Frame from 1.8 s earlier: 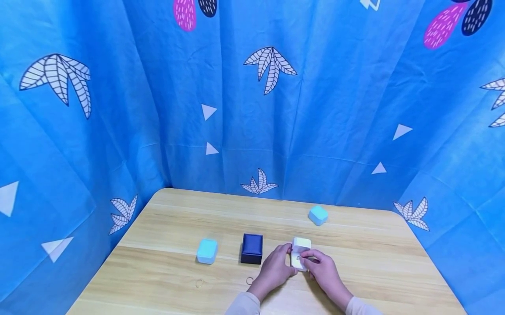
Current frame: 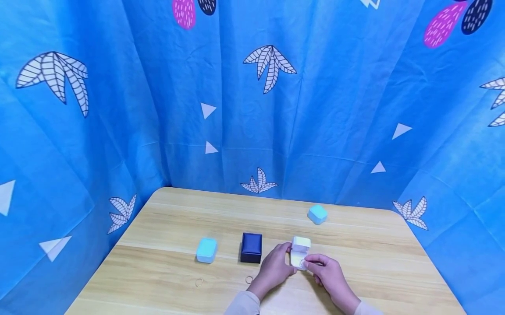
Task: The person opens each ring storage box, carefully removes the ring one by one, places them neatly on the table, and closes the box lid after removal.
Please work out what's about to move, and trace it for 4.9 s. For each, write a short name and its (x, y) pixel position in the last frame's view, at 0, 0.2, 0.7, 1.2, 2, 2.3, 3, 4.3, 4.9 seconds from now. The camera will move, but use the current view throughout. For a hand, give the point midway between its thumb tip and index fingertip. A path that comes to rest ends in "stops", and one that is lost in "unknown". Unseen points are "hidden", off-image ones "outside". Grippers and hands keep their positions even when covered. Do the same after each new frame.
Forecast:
thin metal ring: (303, 263) (304, 269) (300, 289) (300, 293) stops
right hand: (302, 264) (302, 269) (297, 289) (296, 293) (297, 285) (302, 271) (307, 237) (300, 242) (300, 244)

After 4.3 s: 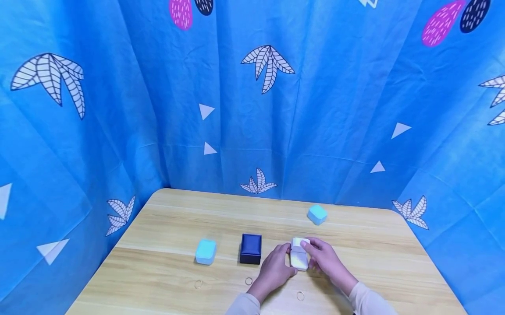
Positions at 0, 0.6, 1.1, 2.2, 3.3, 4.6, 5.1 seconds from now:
left hand: (292, 260) (292, 260) (292, 260) (293, 261) (294, 238) (312, 210) (312, 210)
right hand: (299, 243) (300, 245) (299, 252) (298, 259) (310, 237) (321, 217) (318, 216)

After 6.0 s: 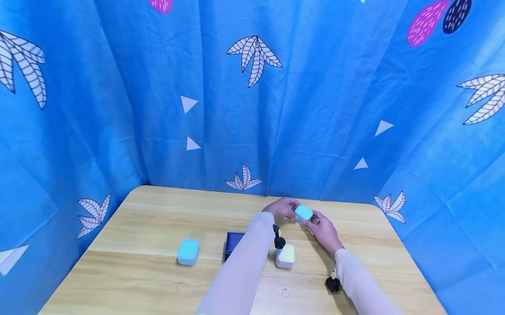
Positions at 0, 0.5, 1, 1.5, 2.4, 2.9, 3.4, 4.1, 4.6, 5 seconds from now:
turquoise ring box: (303, 214) (308, 220) (314, 226) (322, 234) (332, 252) (334, 257) (334, 261) stops
left hand: (297, 214) (301, 220) (306, 227) (313, 236) (323, 253) (326, 261) stops
right hand: (304, 217) (307, 223) (314, 229) (323, 237) (334, 252) (335, 256) (337, 260) (335, 255) (331, 259) (329, 259)

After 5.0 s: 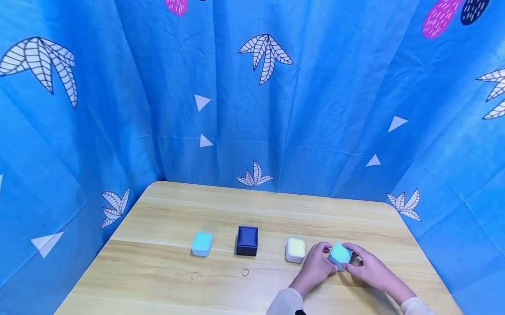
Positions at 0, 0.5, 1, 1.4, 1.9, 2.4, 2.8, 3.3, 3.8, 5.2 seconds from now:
right hand: (339, 255) (341, 255) (340, 255) (341, 256) (340, 255) (340, 253) (340, 250) (341, 244) (342, 242) (338, 259)

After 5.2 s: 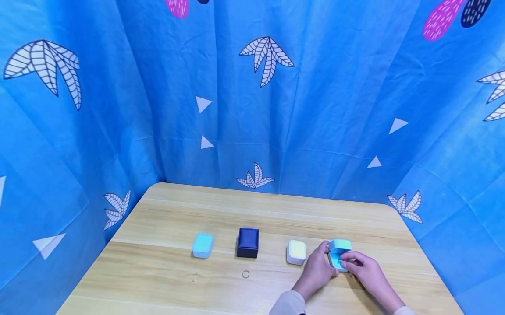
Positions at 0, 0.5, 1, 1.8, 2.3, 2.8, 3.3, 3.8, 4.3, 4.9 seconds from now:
gold ring: (340, 262) (340, 261) (343, 258) (346, 278) (349, 289) (349, 291) stops
right hand: (339, 262) (340, 261) (341, 258) (345, 275) (346, 287) (346, 289) (346, 289) (347, 288) (352, 266) (352, 240)

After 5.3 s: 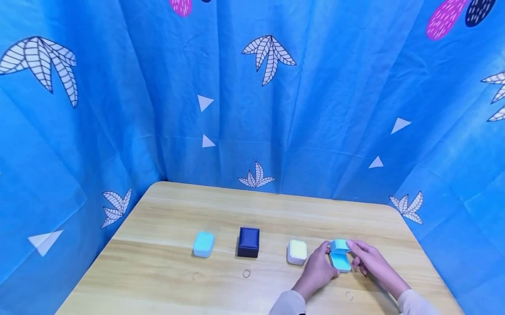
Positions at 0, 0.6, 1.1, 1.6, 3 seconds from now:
right hand: (346, 243) (344, 246) (343, 247) (343, 255) (345, 258)

